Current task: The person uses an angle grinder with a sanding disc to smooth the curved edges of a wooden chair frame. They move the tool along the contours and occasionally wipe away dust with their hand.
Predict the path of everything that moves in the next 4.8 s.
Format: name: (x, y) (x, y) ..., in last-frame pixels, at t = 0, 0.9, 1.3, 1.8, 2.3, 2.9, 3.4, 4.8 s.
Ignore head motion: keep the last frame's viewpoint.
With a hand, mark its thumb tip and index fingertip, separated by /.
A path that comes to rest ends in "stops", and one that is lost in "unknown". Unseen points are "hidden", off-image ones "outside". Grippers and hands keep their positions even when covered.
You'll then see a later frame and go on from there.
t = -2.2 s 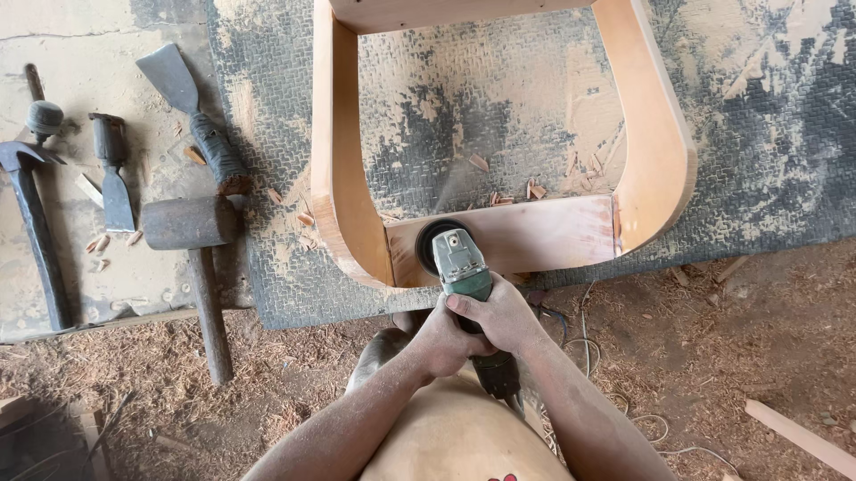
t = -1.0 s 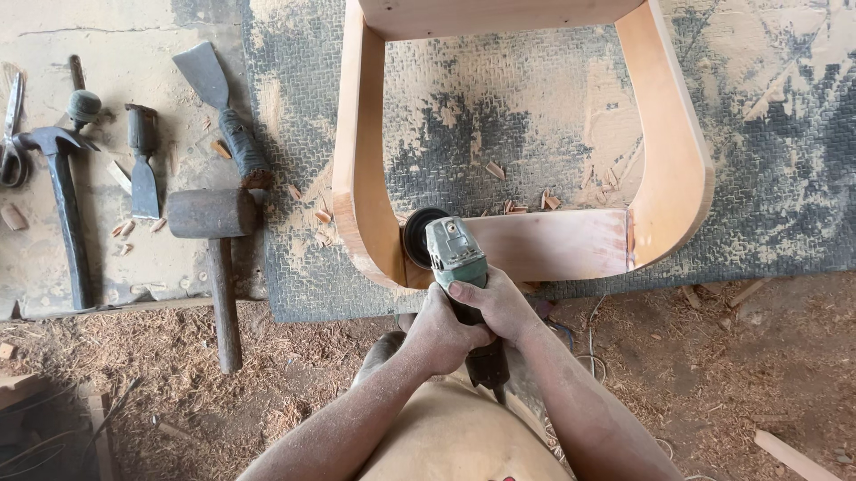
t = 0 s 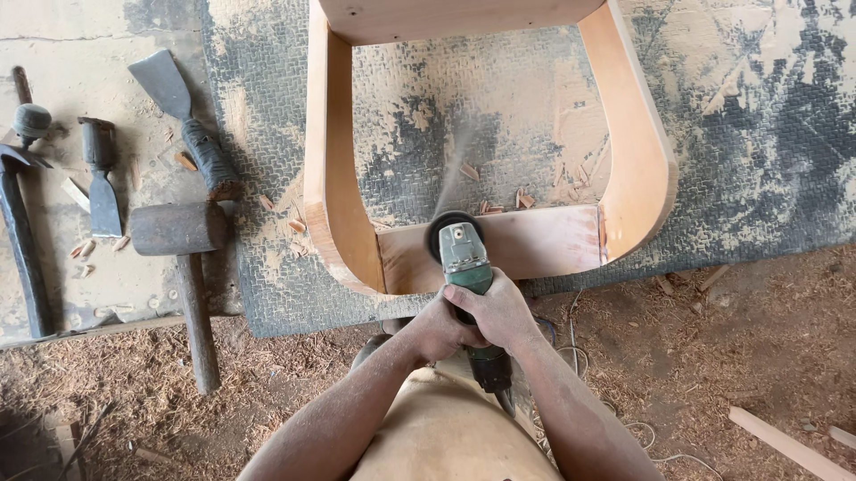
green and silver angle grinder: (469, 281) (442, 273) (444, 272) (468, 275) (474, 274) (441, 272) (467, 275) (448, 284)
left hand: (486, 343)/(491, 314) (468, 335)/(439, 292) (471, 335)/(439, 289) (486, 339)/(485, 304) (494, 341)/(466, 288) (468, 336)/(433, 292) (487, 338)/(484, 301) (478, 348)/(448, 292)
right hand: (447, 291)/(465, 281) (425, 281)/(423, 271) (426, 284)/(428, 272) (445, 287)/(462, 277) (458, 282)/(456, 271) (427, 281)/(424, 272) (445, 285)/(454, 275) (432, 295)/(432, 282)

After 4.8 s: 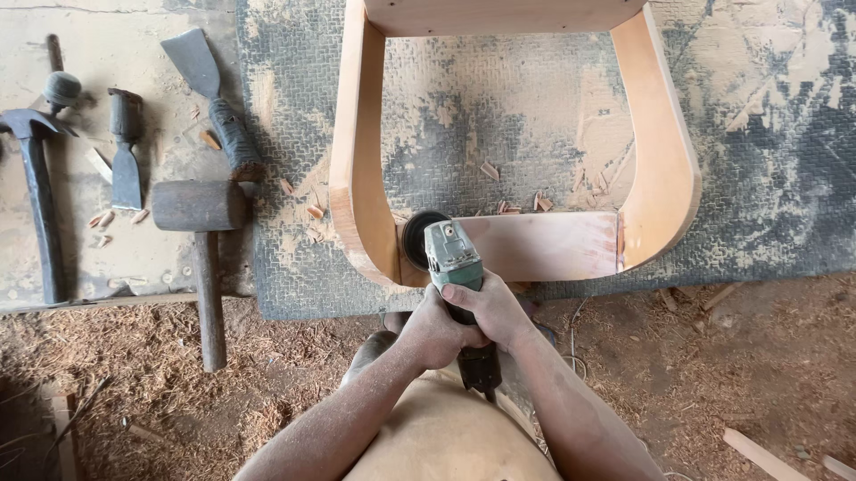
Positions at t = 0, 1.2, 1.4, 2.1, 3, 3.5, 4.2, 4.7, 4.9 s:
green and silver angle grinder: (459, 278) (495, 292) (468, 289) (474, 291) (527, 292) (474, 298) (481, 300) (504, 304) (518, 303)
left hand: (486, 341)/(458, 287) (517, 360)/(499, 298) (497, 356)/(470, 298) (498, 357)/(498, 316) (519, 356)/(531, 339) (500, 363)/(482, 312) (504, 367)/(503, 332) (510, 370)/(520, 340) (513, 370)/(529, 347)
right hand: (443, 287)/(442, 276) (478, 302)/(478, 287) (457, 302)/(450, 286) (453, 307)/(461, 290) (506, 300)/(539, 295) (460, 313)/(454, 297) (463, 316)/(468, 302) (484, 317)/(502, 304) (495, 312)/(524, 305)

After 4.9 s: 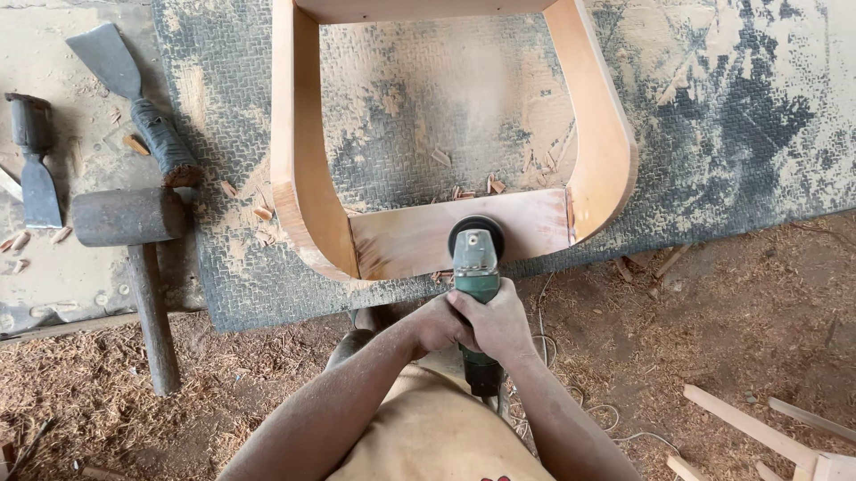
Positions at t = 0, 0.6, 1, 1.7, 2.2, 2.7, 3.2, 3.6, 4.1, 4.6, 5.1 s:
green and silver angle grinder: (477, 286) (434, 294) (440, 290) (462, 286) (428, 292) (435, 296) (440, 298) (458, 298) (441, 294) (451, 304) (484, 309)
left hand: (478, 352)/(492, 328) (464, 356)/(437, 307) (463, 354)/(463, 320) (480, 351)/(476, 303) (457, 357)/(423, 311) (460, 361)/(442, 314) (465, 362)/(451, 323) (477, 363)/(482, 325) (468, 360)/(436, 311) (479, 365)/(476, 326) (490, 374)/(502, 337)
right hand: (456, 296)/(485, 287) (424, 307)/(417, 294) (421, 305)/(425, 292) (446, 297)/(447, 286) (417, 307)/(411, 293) (421, 311)/(420, 297) (425, 312)/(423, 299) (440, 314)/(455, 299) (429, 310)/(423, 295) (432, 321)/(437, 303) (466, 321)/(487, 310)

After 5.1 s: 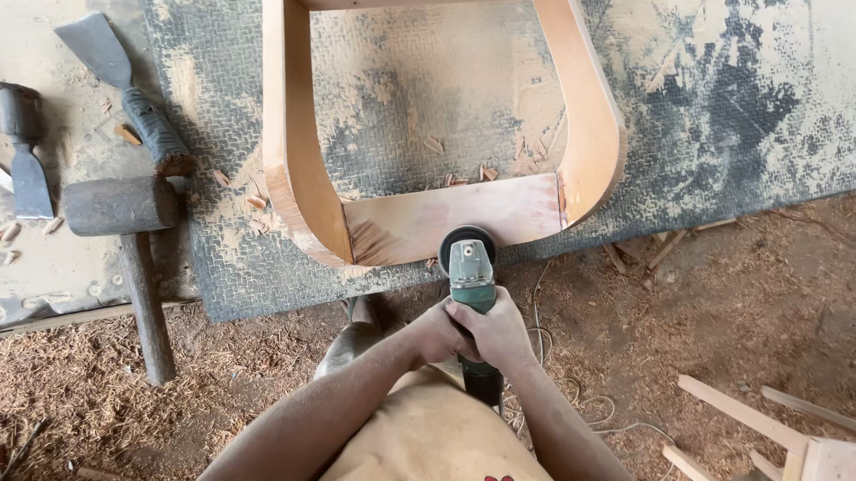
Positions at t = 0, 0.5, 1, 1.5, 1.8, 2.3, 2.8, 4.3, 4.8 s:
green and silver angle grinder: (472, 295) (421, 277) (444, 286) (474, 289) (453, 283) (432, 274) (470, 278) (473, 277) (403, 271)
left hand: (478, 360)/(491, 322) (452, 338)/(413, 294) (470, 345)/(460, 301) (480, 354)/(496, 322) (476, 341)/(448, 293) (459, 329)/(447, 289) (477, 341)/(489, 315) (483, 340)/(471, 291) (436, 327)/(405, 289)
right hand: (455, 308)/(476, 297) (412, 294)/(406, 278) (427, 304)/(435, 287) (454, 301)/(480, 293) (442, 295)/(433, 282) (415, 291)/(418, 274) (450, 290)/(478, 276) (454, 287)/(462, 274) (394, 288)/(391, 274)

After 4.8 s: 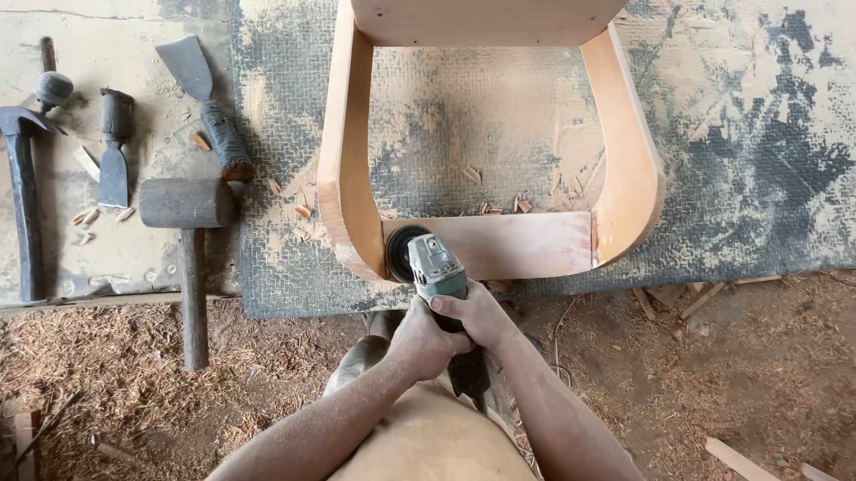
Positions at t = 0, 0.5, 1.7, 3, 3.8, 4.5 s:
green and silver angle grinder: (443, 287) (482, 292) (547, 314) (537, 319) (522, 308) (438, 281)
left hand: (471, 344)/(443, 305) (495, 353)/(500, 322) (451, 246)/(444, 195) (457, 343)/(446, 271) (429, 302)/(427, 245) (468, 355)/(412, 296)
right hand: (433, 302)/(430, 289) (459, 304)/(474, 292) (524, 316)/(531, 306) (522, 323)/(520, 308) (509, 310)/(504, 298) (434, 292)/(424, 283)

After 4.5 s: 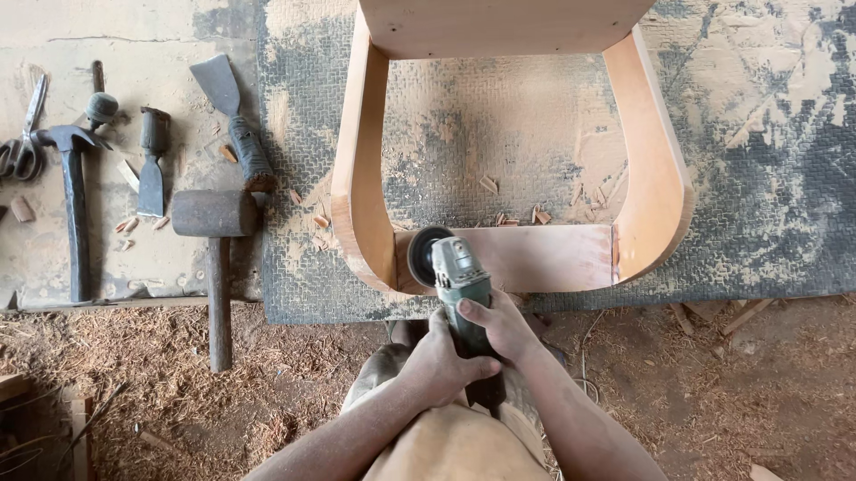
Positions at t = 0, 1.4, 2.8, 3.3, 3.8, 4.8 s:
green and silver angle grinder: (467, 294) (502, 308) (508, 302) (515, 298) (467, 282) (497, 295)
left hand: (497, 369)/(441, 309) (525, 374)/(519, 332) (523, 362)/(528, 335) (525, 361)/(518, 311) (493, 339)/(478, 298) (512, 355)/(504, 304)
right hand: (463, 305)/(452, 296) (480, 319)/(500, 308) (485, 313)/(505, 303) (498, 304)/(504, 296) (454, 294)/(457, 282) (480, 304)/(487, 291)

